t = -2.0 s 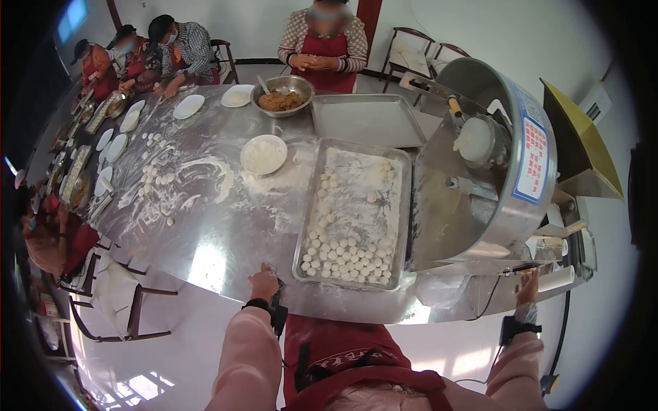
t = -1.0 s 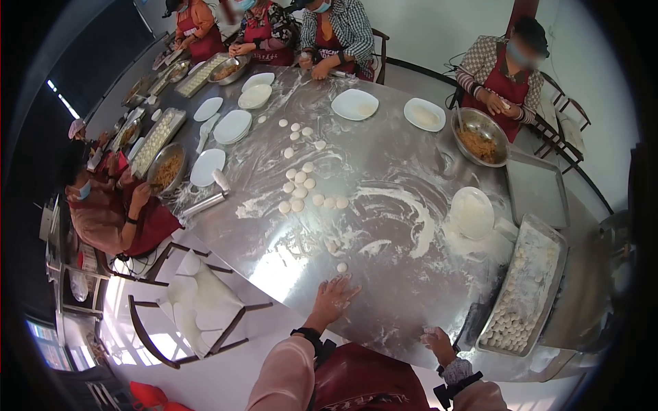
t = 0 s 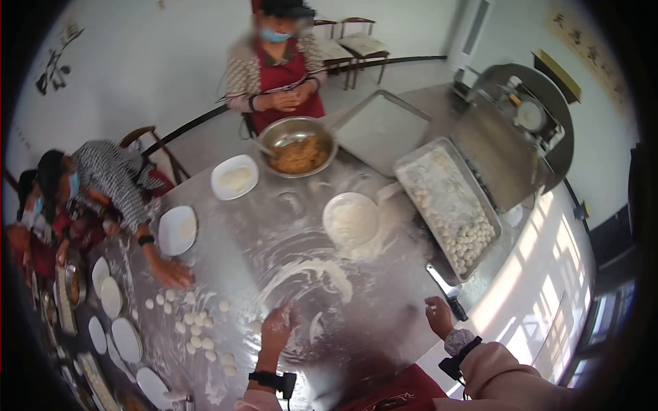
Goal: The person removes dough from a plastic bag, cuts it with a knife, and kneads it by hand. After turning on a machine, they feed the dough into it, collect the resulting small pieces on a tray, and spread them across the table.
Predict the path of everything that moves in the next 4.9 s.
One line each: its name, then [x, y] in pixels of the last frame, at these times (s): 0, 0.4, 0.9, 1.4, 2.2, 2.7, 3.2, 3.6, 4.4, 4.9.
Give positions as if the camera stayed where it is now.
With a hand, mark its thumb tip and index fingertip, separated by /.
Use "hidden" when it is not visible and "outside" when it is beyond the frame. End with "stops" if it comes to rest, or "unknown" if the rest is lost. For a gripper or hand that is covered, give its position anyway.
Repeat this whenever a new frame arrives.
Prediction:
floured metal tray: [447, 206] [447, 206] [447, 206] [447, 206] [421, 257] [385, 319] [370, 348] [329, 389] [337, 383] [261, 373]
batch of small dough balls: [466, 242] [466, 242] [450, 233] [458, 243] [419, 269] [374, 332] [342, 369] [335, 368] [320, 353] [252, 342]
left hand: [290, 315]/[293, 308] [377, 293]/[380, 287] [398, 268]/[398, 263] [403, 170]/[407, 155] [339, 289]/[322, 289] [301, 393]/[287, 392] outside outside outside outside
right hand: [427, 309]/[428, 302] [423, 217]/[422, 201] [430, 188]/[424, 175] [463, 224]/[461, 209] [497, 252]/[494, 258] [472, 282]/[471, 277] [452, 283]/[455, 286] [403, 316]/[401, 308] [380, 312]/[384, 307] [287, 300]/[282, 292]

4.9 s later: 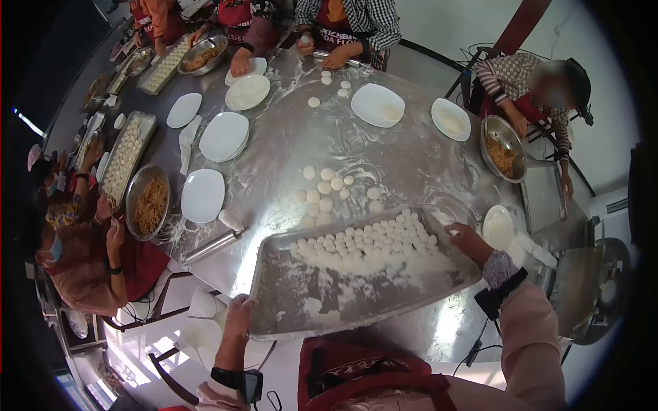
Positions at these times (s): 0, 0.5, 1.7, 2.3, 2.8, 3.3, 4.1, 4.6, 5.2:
floured metal tray: [362, 273] [342, 263] [406, 293] [492, 294] [507, 329] [525, 295] stops
batch of small dough balls: [370, 241] [362, 263] hidden hidden [359, 227] stops
left hand: [254, 301]/[257, 304] [218, 263]/[226, 265] [287, 293]/[286, 285] [380, 296]/[359, 272] [461, 309]/[463, 292] [346, 378]/[343, 370] [256, 378]/[259, 376] [229, 342]/[229, 337] [211, 269]/[212, 259]
right hand: [451, 241]/[447, 231] [455, 231]/[451, 230] [492, 293]/[488, 284] [536, 331]/[539, 319] [494, 376]/[491, 371] [490, 343]/[496, 338] [451, 334]/[451, 330] [429, 353]/[430, 347] [323, 308]/[318, 293]

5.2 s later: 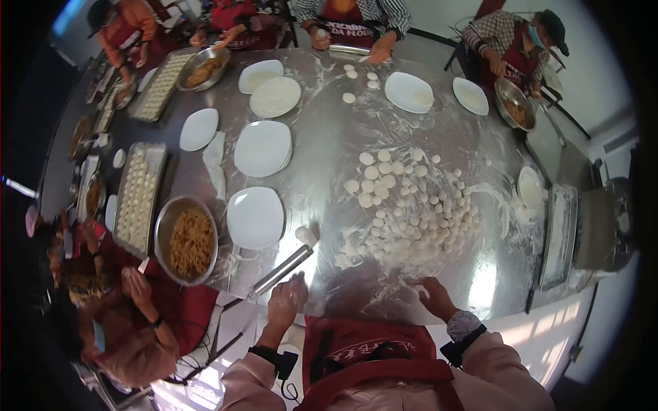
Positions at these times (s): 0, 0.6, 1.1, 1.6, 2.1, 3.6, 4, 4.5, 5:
batch of small dough balls: [422, 214] [437, 215] [442, 218] [443, 215] [441, 204] [434, 232] [425, 234] stops
group of flattened dough discs: [376, 177] [376, 177] [379, 173] [352, 133] [356, 123] [349, 133] stops
steel rolling pin: [282, 269] [286, 249] hidden hidden hidden [272, 261] stops
left hand: [296, 295]/[295, 284] [285, 262]/[281, 241] [366, 205]/[376, 189] [384, 165]/[392, 151] [386, 151]/[396, 137] [326, 281]/[337, 262] [341, 278]/[348, 274] [308, 300]/[311, 294] [321, 296]/[320, 279]
right hand: [421, 295]/[415, 283] [375, 231]/[376, 211] [406, 215]/[411, 201] [409, 213]/[410, 197] [493, 212]/[500, 207] [363, 262]/[367, 242] [360, 291]/[363, 280] [338, 306]/[342, 299] [337, 304]/[342, 297]

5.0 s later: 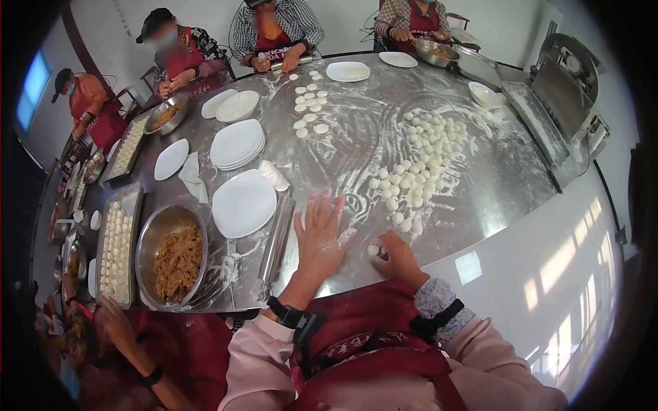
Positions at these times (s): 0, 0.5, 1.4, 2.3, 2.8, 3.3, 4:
small dough piece: [373, 250] [340, 245] [347, 242] [316, 246] hidden hidden hidden
small dough piece: hidden hidden hidden [386, 247] [370, 246] [353, 245] hidden
left hand: [350, 236]/[339, 203] [342, 214]/[336, 186] [346, 236]/[348, 216] [372, 228]/[368, 198] [333, 213]/[329, 192] [348, 214]/[341, 187] [353, 226]/[351, 200]
right hand: [375, 258]/[376, 241] [347, 253]/[350, 234] [358, 255]/[362, 236] [386, 256]/[389, 235] [362, 245]/[364, 236] [358, 255]/[357, 236] [377, 245]/[383, 235]

